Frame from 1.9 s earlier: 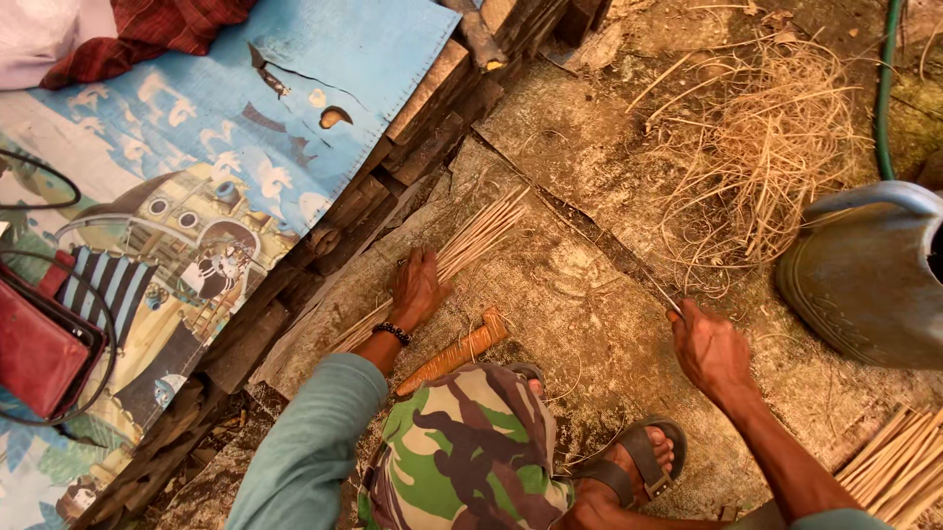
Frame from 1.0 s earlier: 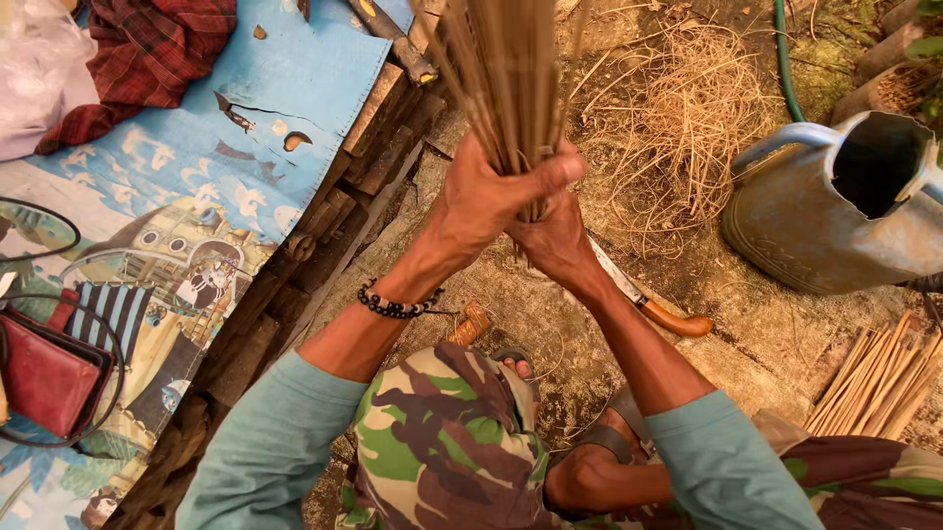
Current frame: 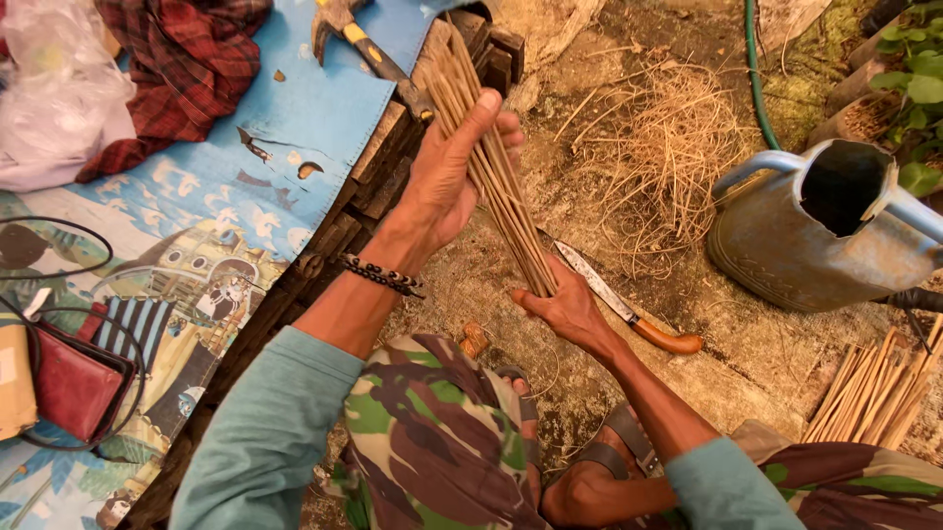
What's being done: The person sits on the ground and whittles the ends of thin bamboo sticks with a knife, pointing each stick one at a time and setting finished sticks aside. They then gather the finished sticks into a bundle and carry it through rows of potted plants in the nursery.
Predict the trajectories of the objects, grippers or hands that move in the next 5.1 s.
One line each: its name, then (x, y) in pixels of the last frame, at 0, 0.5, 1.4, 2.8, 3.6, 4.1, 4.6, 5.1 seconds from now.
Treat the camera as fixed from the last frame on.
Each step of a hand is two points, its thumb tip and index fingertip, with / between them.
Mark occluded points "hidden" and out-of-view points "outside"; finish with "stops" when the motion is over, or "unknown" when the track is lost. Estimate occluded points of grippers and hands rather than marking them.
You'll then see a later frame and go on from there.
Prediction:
bundle of thin bamboo sticks: (489, 162) (634, 205) (612, 307) (519, 219) (490, 174) (528, 216) (486, 176) (526, 193)
left hand: (486, 111)/(486, 108) (600, 233)/(597, 218) (633, 338)/(612, 306) (577, 254)/(552, 231) (566, 255)/(545, 252) (579, 211)/(568, 202) (599, 217)/(573, 221) (595, 209)/(576, 222)
right hand: (514, 289)/(525, 257) (579, 315)/(594, 296) (671, 222)/(670, 232) (663, 286)/(619, 279) (544, 363)/(543, 303) (527, 393)/(525, 379) (648, 313)/(579, 288) (562, 363)/(572, 305)

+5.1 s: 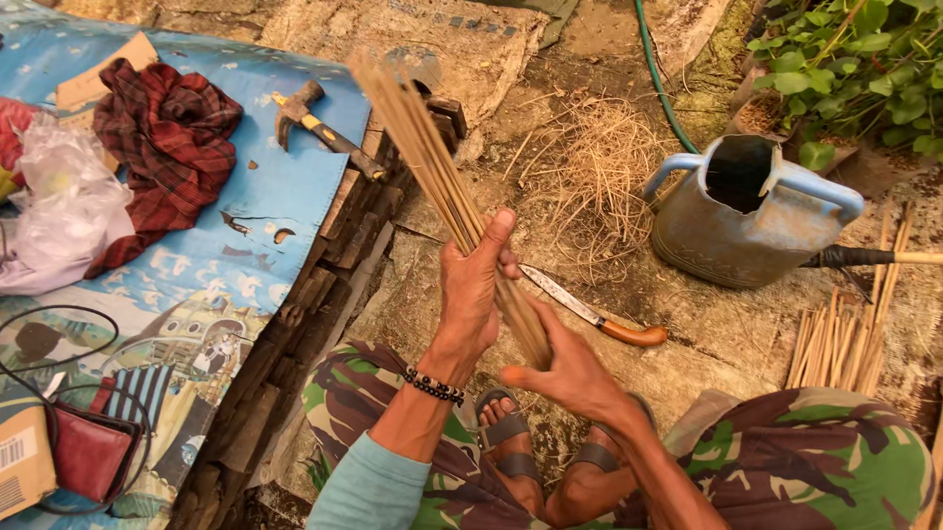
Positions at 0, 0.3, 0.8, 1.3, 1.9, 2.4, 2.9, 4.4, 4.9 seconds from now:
bundle of thin bamboo sticks: (458, 218) (692, 186) (558, 237) (544, 270) (676, 211) (550, 278) (559, 299) outside (912, 419)
left hand: (507, 217)/(501, 233) (412, 190)/(480, 182) (455, 190)/(517, 198) (569, 276)/(558, 258) (551, 210)/(505, 165) (512, 201)/(526, 199) (568, 223)/(574, 222) (844, 369)/(806, 328) (614, 286)/(610, 285)
right hand: (520, 359)/(524, 309) (551, 334)/(553, 335) (556, 367)/(552, 364) (530, 379)/(542, 351) (619, 292)/(620, 297) (564, 337)/(566, 336) (552, 382)/(539, 371) outside (842, 500)/(864, 506)

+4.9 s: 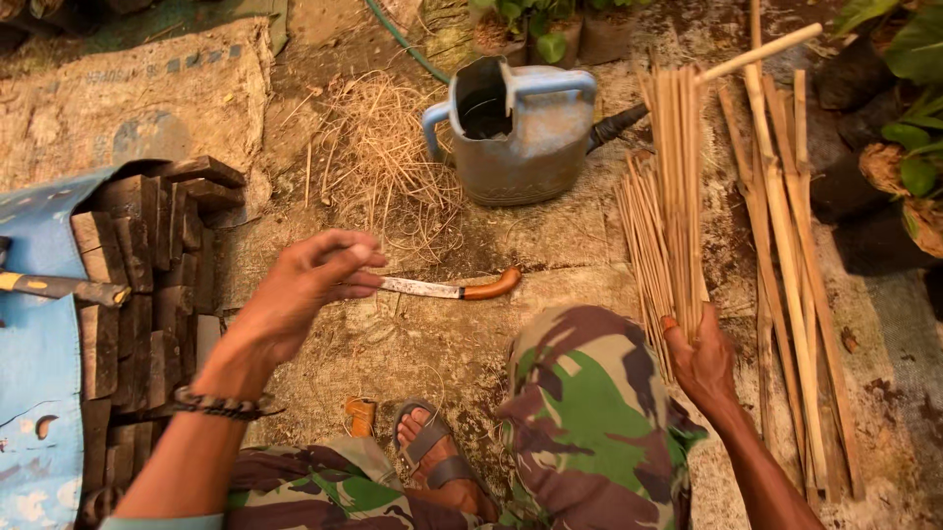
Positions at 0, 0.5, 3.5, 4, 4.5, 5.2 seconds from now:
bundle of thin bamboo sticks: (681, 221) (727, 261) outside outside outside outside
left hand: (365, 256)/(375, 253) (377, 279)/(387, 275) outside outside outside outside
right hand: (667, 314)/(686, 308) (703, 330)/(724, 326) unknown

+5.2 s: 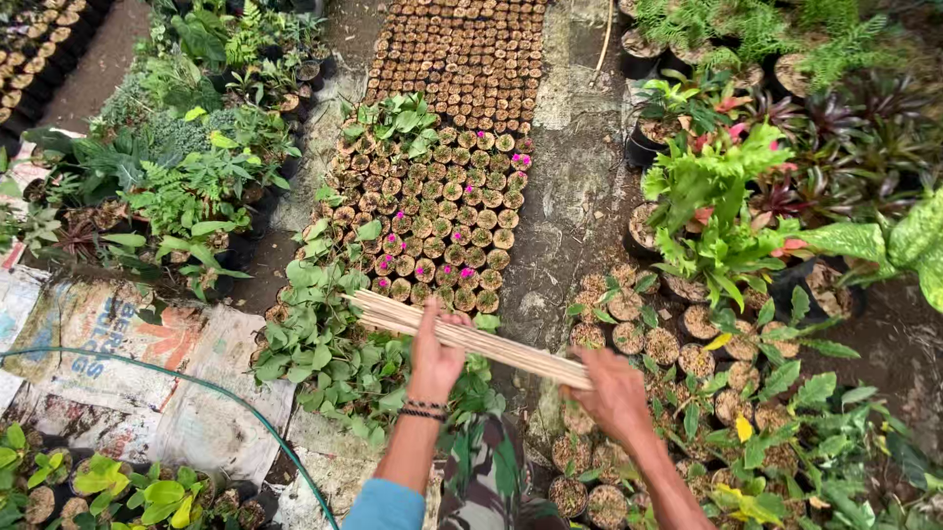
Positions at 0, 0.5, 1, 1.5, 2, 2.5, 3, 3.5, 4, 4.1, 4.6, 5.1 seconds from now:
bundle of thin bamboo sticks: (471, 340) (526, 172) (573, 88) (586, 4) outside outside outside outside outside outside outside outside
left hand: (427, 299)/(436, 311) (492, 140)/(499, 152) (557, 45)/(557, 48) outside outside outside outside outside outside outside outside outside
right hand: (568, 385)/(576, 353) (660, 172)/(640, 180) (628, 86)/(614, 92) (628, 7)/(608, 27) outside outside outside outside outside outside outside outside

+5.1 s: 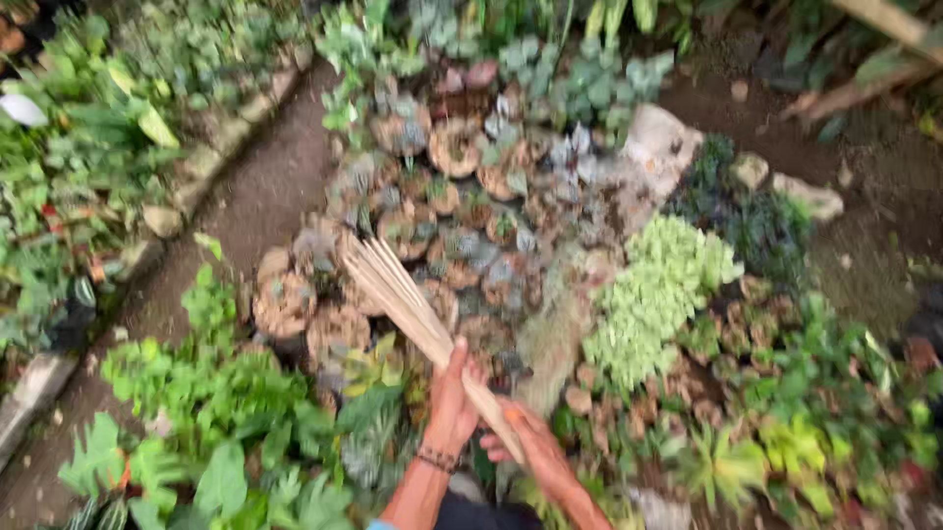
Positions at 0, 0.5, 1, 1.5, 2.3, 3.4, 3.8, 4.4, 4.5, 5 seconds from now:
bundle of thin bamboo sticks: (442, 350) (422, 310) (421, 334) (437, 337) (440, 320) (439, 322) (428, 310) (413, 411) (416, 417) (437, 429)
black pot with long green-leaved vine: (505, 166) (505, 166) (505, 166) (505, 166) (508, 174) (506, 176) (462, 239) (379, 342) (374, 346) (390, 369)
left hand: (461, 344)/(466, 347) (449, 303)/(450, 305) (451, 324)/(447, 321) (461, 324)/(460, 324) (478, 312)/(475, 311) (473, 308)/(468, 309) (453, 295)/(448, 299) (425, 390)/(425, 395) (426, 396)/(425, 403) (441, 408)/(440, 419)
right hand: (518, 404)/(498, 400) (538, 323)/(528, 330) (523, 306)/(516, 312) (487, 280)/(477, 280) (508, 198)/(506, 201) (536, 205)/(533, 205) (517, 265)/(515, 264) (441, 333)/(437, 320) (440, 340)/(436, 323) (548, 312)/(542, 312)

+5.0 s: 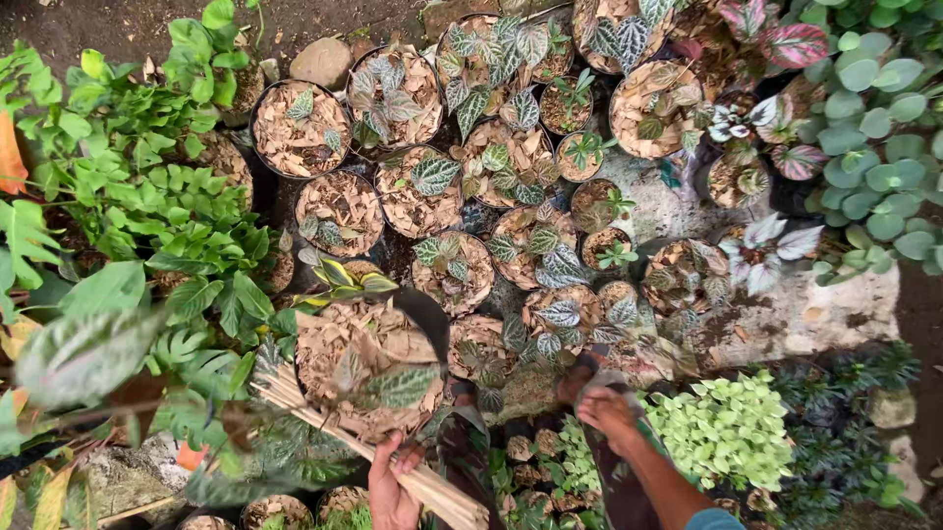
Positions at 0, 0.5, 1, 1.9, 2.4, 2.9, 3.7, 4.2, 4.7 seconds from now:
bundle of thin bamboo sticks: (376, 449) (380, 448) (388, 442) (367, 482) outside outside outside outside outside
black pot with long green-leaved vine: (370, 365) (384, 376) (410, 370) (390, 397) outside outside outside outside outside
black pot with silver-leaved vine: (561, 317) (561, 317) (583, 336) (681, 367) (479, 296) (192, 521) outside outside outside
left hand: (395, 431)/(387, 434) (402, 426)/(409, 405) (416, 433)/(414, 419) (397, 469)/(392, 465) outside outside outside outside outside
right hand: (580, 393)/(574, 383) (570, 337)/(584, 324) (592, 352)/(597, 336) (716, 397)/(718, 381) (581, 290)/(572, 278) (309, 441)/(300, 433) outside outside outside

